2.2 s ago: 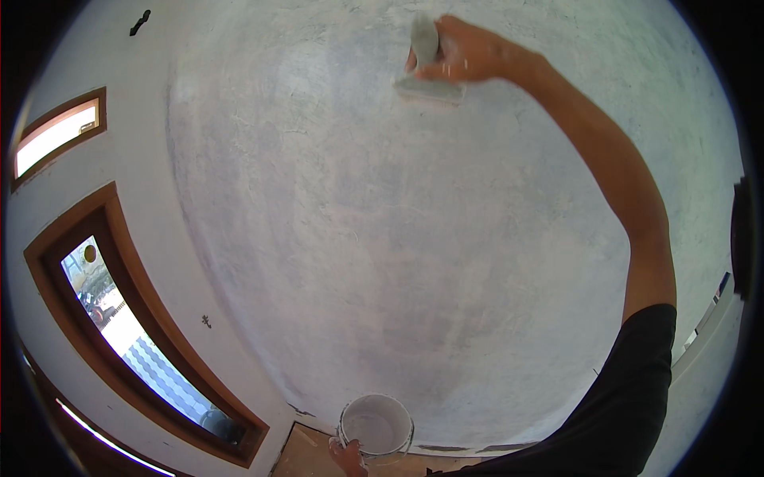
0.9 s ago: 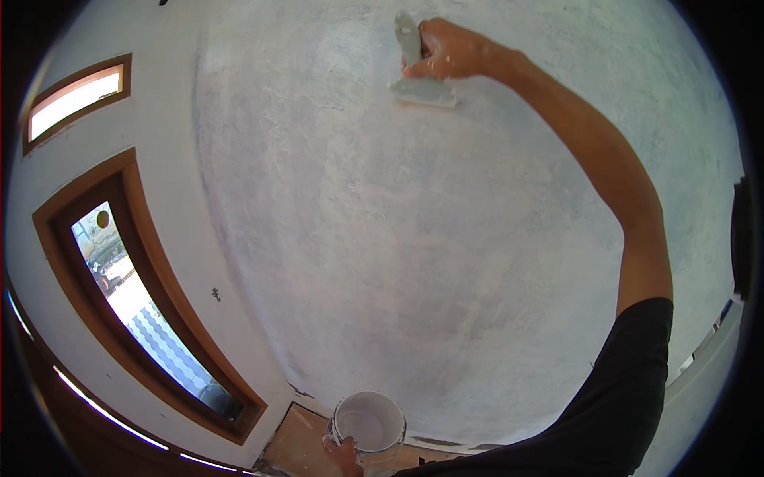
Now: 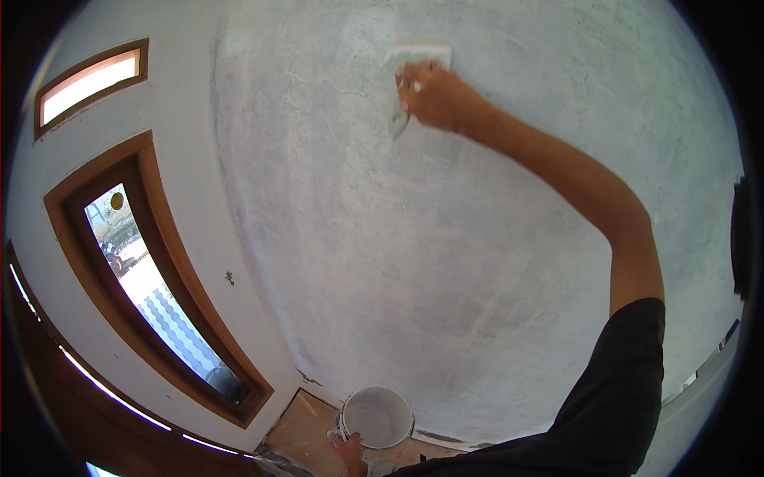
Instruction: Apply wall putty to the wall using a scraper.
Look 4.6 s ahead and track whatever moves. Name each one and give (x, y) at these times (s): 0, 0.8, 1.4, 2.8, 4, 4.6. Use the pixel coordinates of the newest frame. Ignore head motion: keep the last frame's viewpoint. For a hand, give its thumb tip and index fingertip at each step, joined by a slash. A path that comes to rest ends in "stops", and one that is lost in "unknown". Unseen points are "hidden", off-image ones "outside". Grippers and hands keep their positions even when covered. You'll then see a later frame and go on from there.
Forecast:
wide gray-green paintbrush: (415, 72) (458, 104) (488, 131) (519, 110) hidden (494, 87)
small white and blue bucket: (377, 417) (378, 424) (393, 415) (392, 409) (393, 410) (386, 410)
left hand: (355, 435)/(345, 435) (356, 440)/(339, 439) (372, 426)/(366, 423) (367, 420)/(358, 417) stops
right hand: (417, 92)/(408, 77) outside (499, 143)/(487, 126) (526, 132)/(516, 112) (539, 13)/outside (502, 97)/(485, 70)

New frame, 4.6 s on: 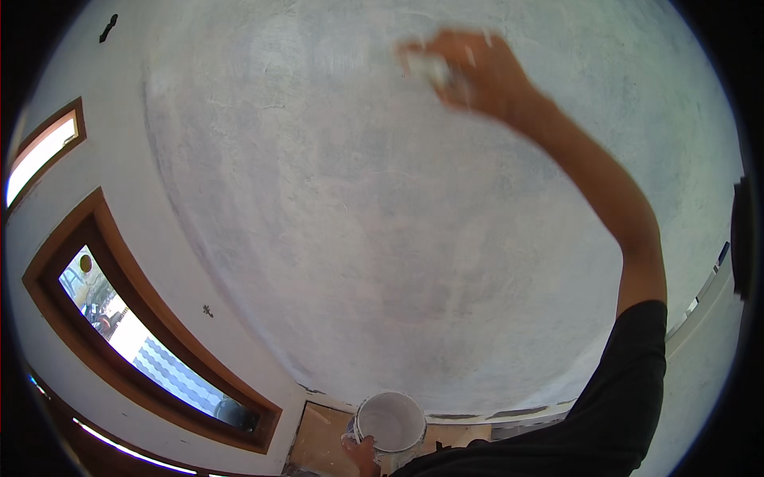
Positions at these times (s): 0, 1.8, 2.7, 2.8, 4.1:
wide gray-green paintbrush: (425, 66) (495, 333) (499, 319) (492, 335) (495, 338)
right hand: (437, 75)/(409, 48) (503, 343)/(492, 331) (494, 336)/(496, 325) (488, 348)/(489, 338) (499, 344)/(496, 334)

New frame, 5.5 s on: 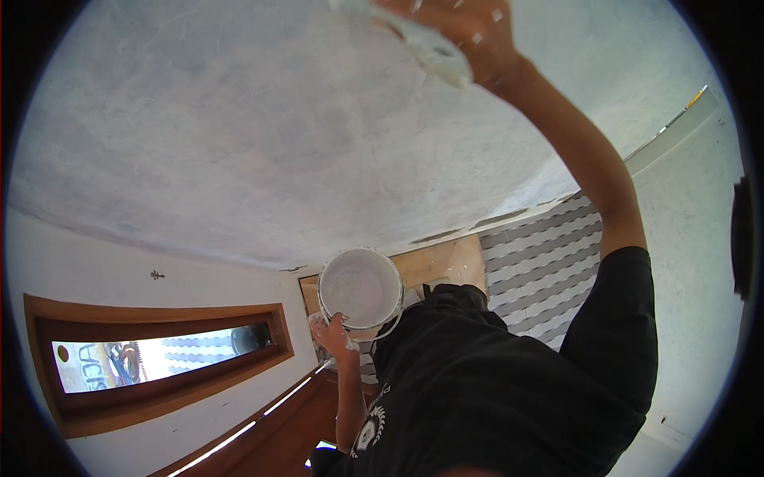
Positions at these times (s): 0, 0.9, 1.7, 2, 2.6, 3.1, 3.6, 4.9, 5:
wide gray-green paintbrush: (400, 24) (467, 129) (485, 124) (466, 138) (455, 122) (433, 120) (452, 86) (416, 87) (416, 43)
left hand: (339, 315)/(332, 318) (338, 317)/(329, 321) (341, 315)/(330, 316) (341, 316)/(329, 317) (341, 315)/(329, 315) (340, 314)/(328, 313) (340, 313)/(330, 314) (338, 302)/(325, 297) (339, 301)/(325, 295)
right hand: (407, 29)/(389, 2) (470, 138)/(464, 121) (493, 123)/(493, 108) (475, 144)/(467, 129) (459, 132)/(455, 114) (448, 136)/(436, 108) (458, 98)/(448, 69) (422, 113)/(437, 97) (423, 67)/(442, 43)

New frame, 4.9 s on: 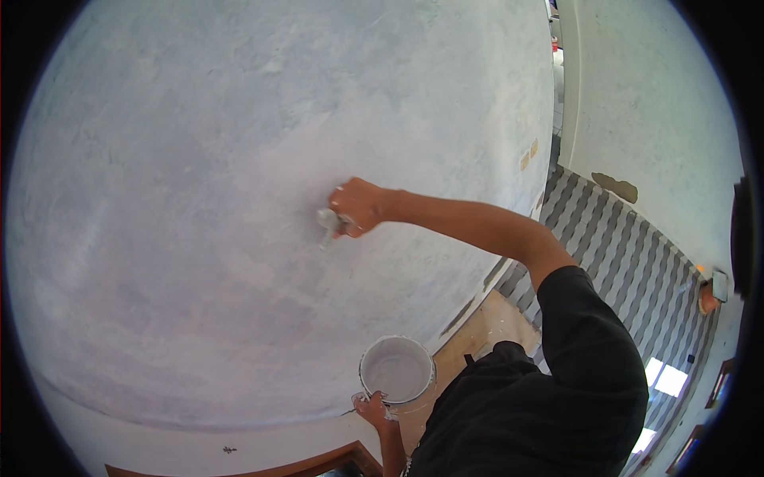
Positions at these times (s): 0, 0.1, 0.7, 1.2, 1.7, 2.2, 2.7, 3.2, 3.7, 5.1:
wide gray-green paintbrush: (328, 223) (308, 202) (278, 109) (383, 270) (440, 317) (451, 333) (431, 354) (409, 372) (412, 371) (433, 351)
small white and blue bucket: (396, 370) (396, 368) (400, 369) (400, 369) (406, 362) (401, 381) (374, 384) (389, 379) (409, 368) (405, 359)
left hand: (379, 394)/(367, 395) (379, 393)/(367, 393) (383, 394)/(371, 397) (381, 387)/(371, 386) (386, 369)/(379, 369) (389, 381)/(381, 381) (357, 382)/(348, 381) (367, 381)/(360, 381) (395, 377)/(378, 371) (384, 373)/(368, 369)
right hand: (341, 235)/(344, 220) (319, 213)/(321, 191) (293, 113)/(265, 111) (384, 276)/(380, 268) (447, 305)/(452, 307) (453, 321)/(460, 330) (443, 343)/(438, 348) (412, 370)/(408, 367) (407, 376)/(411, 364) (445, 349)/(440, 344)

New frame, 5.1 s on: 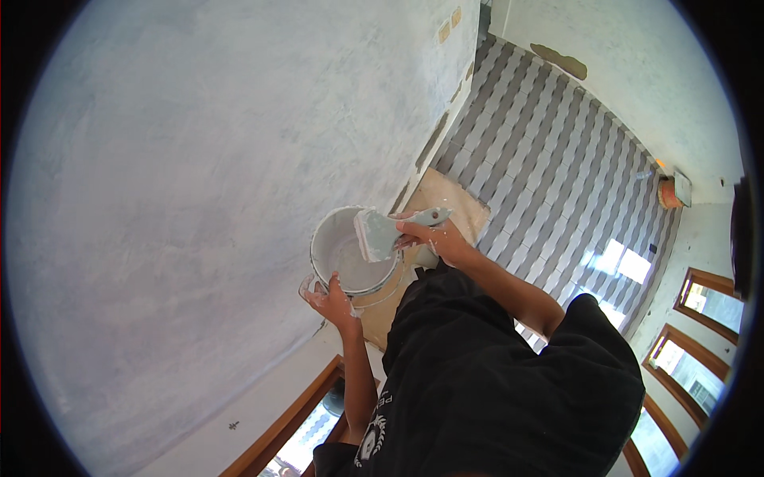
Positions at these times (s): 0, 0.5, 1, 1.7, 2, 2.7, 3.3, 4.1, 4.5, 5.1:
wide gray-green paintbrush: (388, 231) (376, 120) (381, 71) (334, 115) (345, 125) (342, 128) (342, 108) (368, 78) (374, 66) (372, 75)
small white and blue bucket: (355, 250) (351, 257) (343, 269) stops
left hand: (335, 275)/(314, 275) (334, 284)/(312, 283) (330, 292)/(310, 294) (327, 300)/(308, 302) (328, 298)/(309, 299) (325, 297)/(306, 299) (324, 297)/(306, 297) (324, 300)/(304, 296) stops
right hand: (404, 225)/(395, 219) (393, 117)/(386, 113) (394, 70)/(390, 67) (347, 113)/(346, 110) (355, 126)/(354, 120) (352, 131)/(350, 124) (350, 107)/(348, 102) (377, 72)/(378, 73) (387, 66)/(384, 64) (381, 73)/(378, 73)

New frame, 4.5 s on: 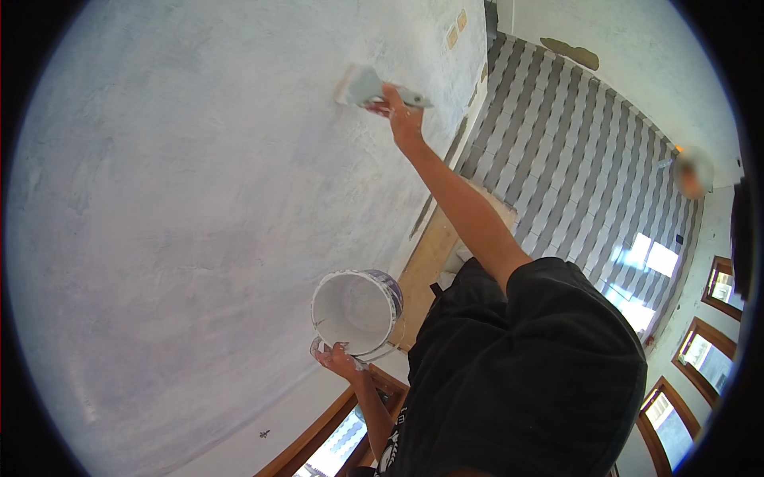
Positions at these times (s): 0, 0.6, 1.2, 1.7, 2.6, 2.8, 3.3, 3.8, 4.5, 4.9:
wide gray-green paintbrush: (372, 89) (372, 100) (372, 100) (368, 114) (362, 101) (351, 87) (214, 57) (397, 183) (387, 271) (374, 261)
small white and blue bucket: (356, 311) (360, 311) (358, 311) (359, 309) (365, 302) (364, 302) (368, 295) (372, 294) (363, 288) (351, 290)
left hand: (340, 343)/(323, 335) (339, 345)/(321, 332) (343, 342)/(326, 330) (342, 340)/(325, 329) (345, 335)/(326, 324) (345, 331)/(327, 321) (347, 323)/(332, 315) (346, 319)/(326, 309) (351, 309)/(328, 300) (357, 304)/(331, 300)
right hand: (387, 88)/(384, 85) (382, 97)/(378, 96) (389, 102)/(385, 101) (382, 108)/(378, 108) (371, 98)/(366, 97) (363, 81)/(357, 79) (227, 47)/(229, 41) (420, 164)/(410, 170) (385, 272)/(384, 270) (364, 265)/(369, 263)

